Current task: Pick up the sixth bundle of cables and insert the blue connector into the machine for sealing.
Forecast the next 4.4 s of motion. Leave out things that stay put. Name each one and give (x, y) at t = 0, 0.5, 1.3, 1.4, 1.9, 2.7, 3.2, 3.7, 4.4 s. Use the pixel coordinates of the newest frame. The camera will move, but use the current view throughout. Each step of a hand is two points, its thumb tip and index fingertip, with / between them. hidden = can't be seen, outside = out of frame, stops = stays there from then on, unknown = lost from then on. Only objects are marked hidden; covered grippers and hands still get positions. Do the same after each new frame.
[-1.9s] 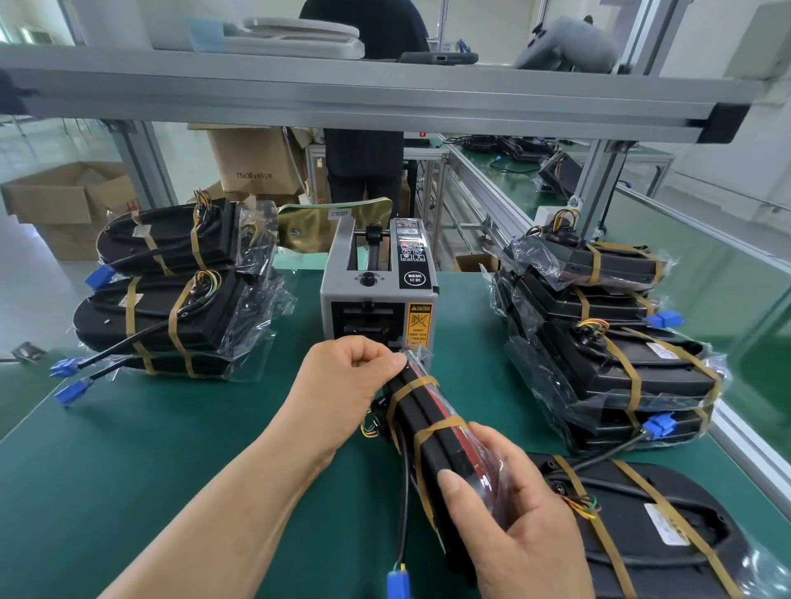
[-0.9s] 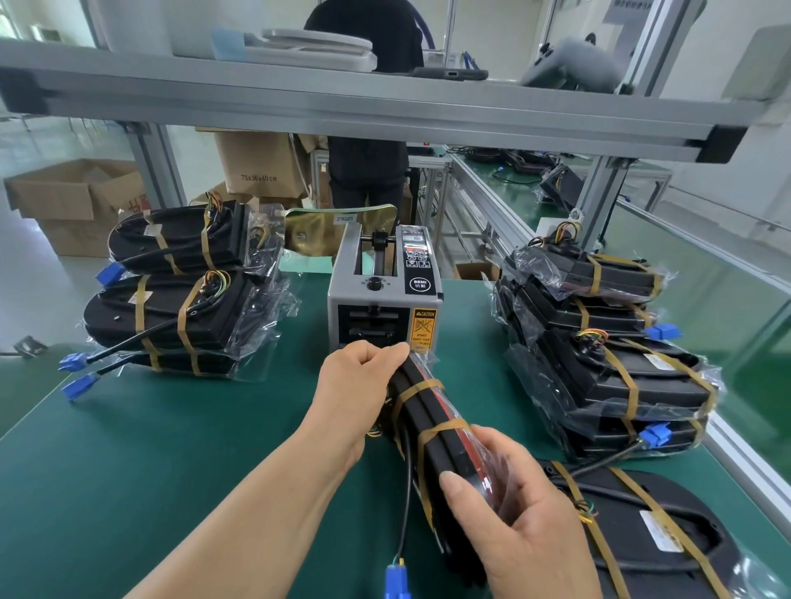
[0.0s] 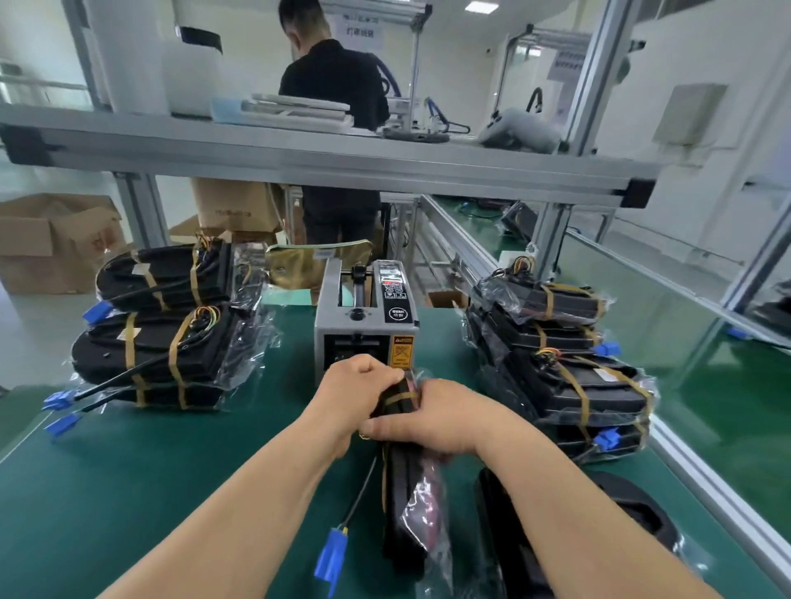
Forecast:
black banded unit with cable and blue connector: (410, 475) (455, 468) (473, 425) (473, 427) (475, 440) (466, 459) (459, 459) stops
left hand: (397, 369)/(397, 379) (346, 359)/(358, 369) (361, 353)/(354, 358) (358, 354)/(351, 358) (429, 385)/(418, 398) (458, 411)/(447, 423) (452, 415)/(439, 424) (454, 410)/(413, 404) (424, 393)/(401, 386)
right hand: (354, 427)/(380, 427) (413, 419)/(424, 365) (431, 483)/(473, 386) (432, 493)/(476, 387) (442, 527)/(467, 408) (429, 522)/(440, 414) (421, 528)/(431, 418) (421, 532)/(431, 419) (424, 536)/(436, 426)

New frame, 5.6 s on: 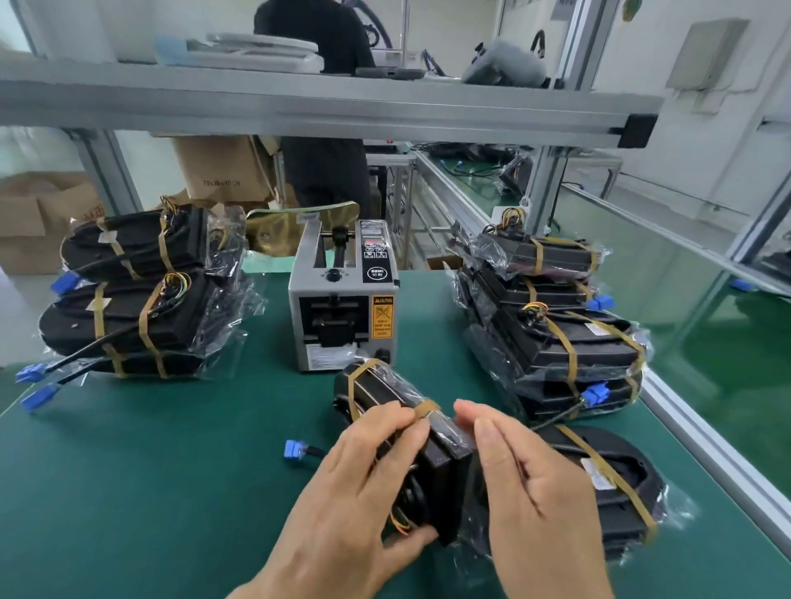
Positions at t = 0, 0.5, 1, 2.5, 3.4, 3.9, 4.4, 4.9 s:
black banded unit with cable and blue connector: (420, 445) (417, 448) (410, 440) (413, 482) (415, 480) (407, 463) (405, 448) (404, 453)
left hand: (441, 525)/(421, 416) (450, 539)/(419, 433) (333, 323)/(339, 331) (424, 459)/(417, 485) (430, 457)/(397, 466) (408, 432)/(391, 449) (355, 392)/(366, 365) (366, 379)/(379, 346)
right hand: (482, 424)/(447, 403) (459, 473)/(459, 423) (449, 488)/(449, 445) (460, 472)/(437, 461) (462, 481)/(436, 457) (401, 468)/(425, 445) (413, 472)/(422, 431) (344, 386)/(379, 365)

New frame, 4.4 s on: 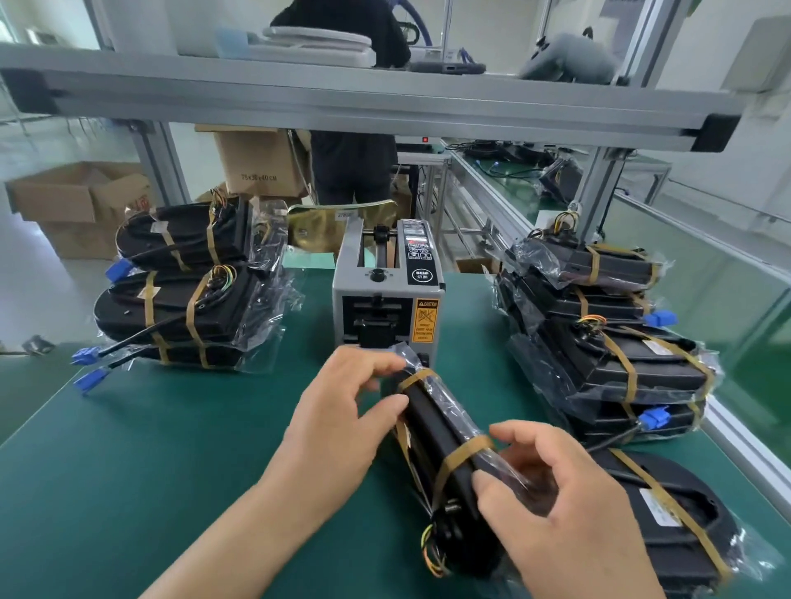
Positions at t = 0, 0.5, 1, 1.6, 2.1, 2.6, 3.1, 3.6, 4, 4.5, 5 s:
black banded unit with cable and blue connector: (455, 463) (451, 463) (452, 455) (451, 450) (456, 445) (458, 450) (455, 459) (454, 461) (451, 459) (453, 458) (483, 455)
left hand: (401, 399)/(415, 372) (413, 386)/(428, 352) (401, 388)/(413, 365) (371, 326)/(376, 332) (378, 318)/(380, 320) (423, 353)/(417, 368) (421, 373)/(412, 390) (425, 373)/(413, 386) (442, 373)/(404, 372) (430, 377)/(415, 372) (413, 396)/(401, 379)
right hand: (463, 490)/(476, 448) (393, 393)/(431, 374) (431, 367)/(439, 388) (452, 376)/(463, 401) (447, 377)/(452, 401) (444, 380)/(454, 397) (439, 379)/(448, 399) (438, 380)/(450, 398) (436, 377)/(447, 396) (445, 376)/(457, 392) (476, 378)/(470, 394)

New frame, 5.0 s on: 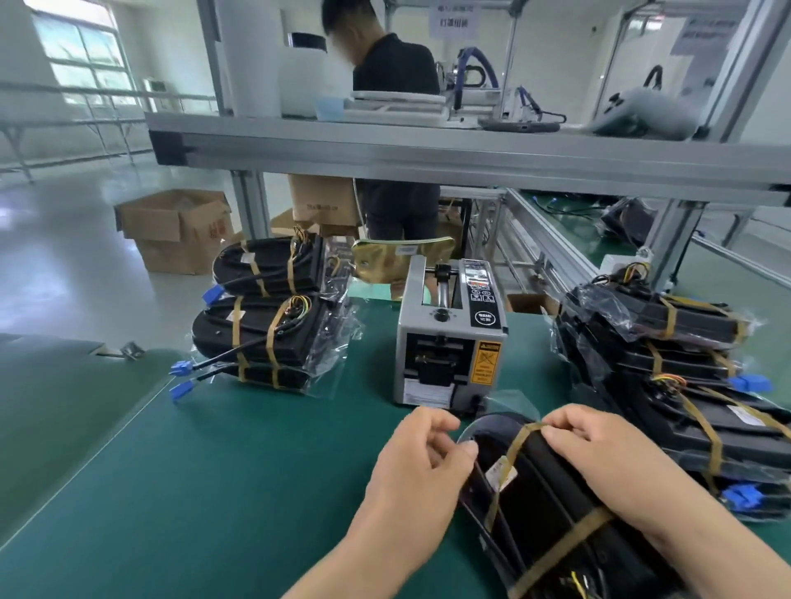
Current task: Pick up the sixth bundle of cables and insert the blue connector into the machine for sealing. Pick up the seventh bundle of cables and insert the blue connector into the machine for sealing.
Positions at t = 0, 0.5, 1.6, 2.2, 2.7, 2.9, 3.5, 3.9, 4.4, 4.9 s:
black banded unit with cable and blue connector: (550, 513) (432, 514) (233, 411) (230, 416) (245, 412) stops
black banded unit with cable and blue connector: (748, 577) (748, 577) (748, 577) (748, 577) (748, 577) (748, 577) outside (596, 552) (540, 545) (541, 534)
left hand: (475, 439)/(464, 421) (367, 496)/(381, 477) (159, 381)/(169, 409) (159, 388)/(170, 399) (509, 495)/(506, 471) (606, 481)/(583, 447) (636, 508)/(611, 551) (469, 491)/(493, 488) (488, 436)/(495, 389) (466, 396)/(484, 394)
right hand: (539, 428)/(533, 444) (410, 431)/(387, 437) (282, 424)/(299, 392) (292, 432)/(316, 399) (569, 588)/(574, 538) outside outside (606, 549)/(619, 441) (496, 528)/(500, 424) (501, 536)/(503, 425)

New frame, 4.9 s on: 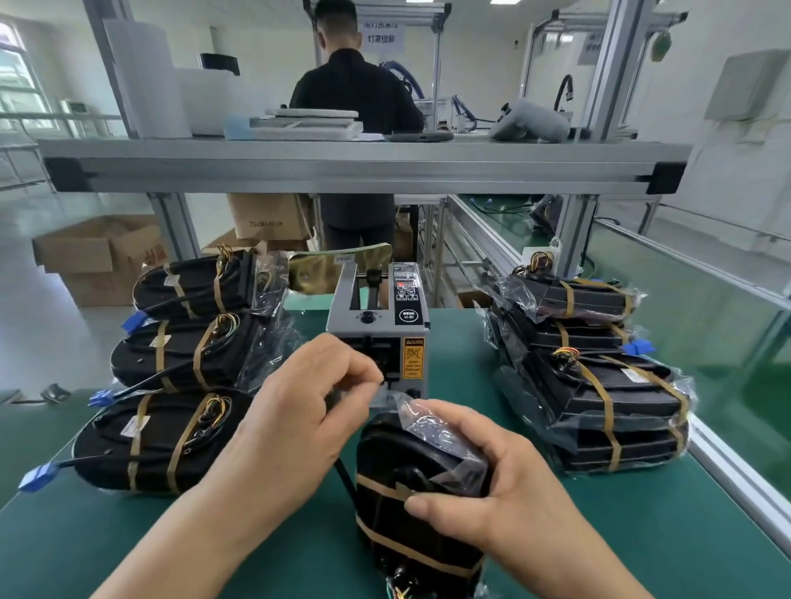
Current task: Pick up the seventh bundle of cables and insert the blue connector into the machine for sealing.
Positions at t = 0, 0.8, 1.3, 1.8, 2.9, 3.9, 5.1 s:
black banded unit with cable and blue connector: (418, 500) (405, 481) (420, 480) (464, 469) (445, 463) (435, 454) (436, 448)
left hand: (373, 390)/(385, 385) (412, 369)/(423, 372) (419, 349)/(428, 344) (362, 374)/(367, 381) (378, 350)/(375, 372) (423, 389)/(411, 405) (431, 398)/(403, 371)
right hand: (407, 513)/(403, 411) (432, 444)/(442, 447) (408, 494)/(407, 397) (427, 500)/(453, 410) (412, 500)/(441, 414) (400, 484)/(430, 395) (402, 489)/(429, 396)

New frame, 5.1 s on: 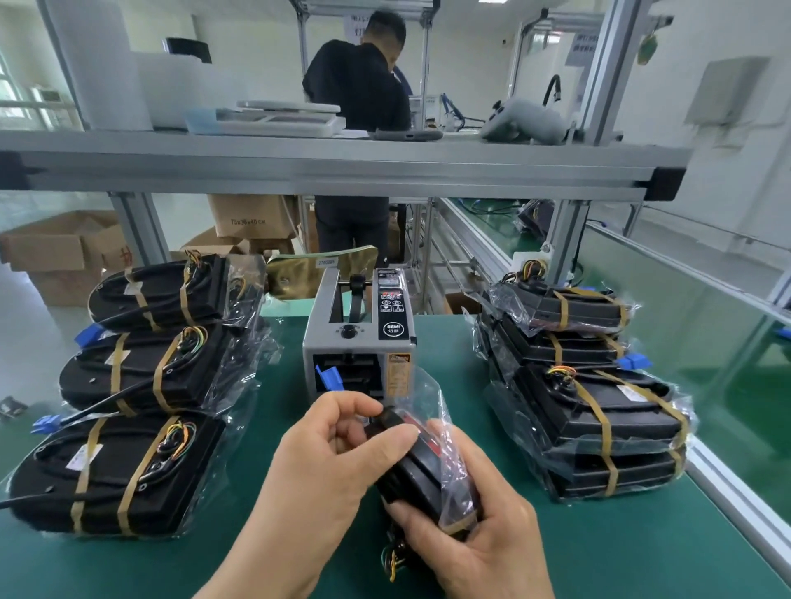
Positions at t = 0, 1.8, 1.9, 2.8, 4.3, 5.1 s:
black banded unit with cable and blue connector: (423, 475) hidden (451, 485) (434, 527) (416, 518) (419, 519)
left hand: (416, 438)/(386, 400) (345, 374)/(347, 383) (346, 370)/(347, 381) (452, 487)/(443, 502) (414, 501)/(415, 523) (438, 511)/(413, 490)

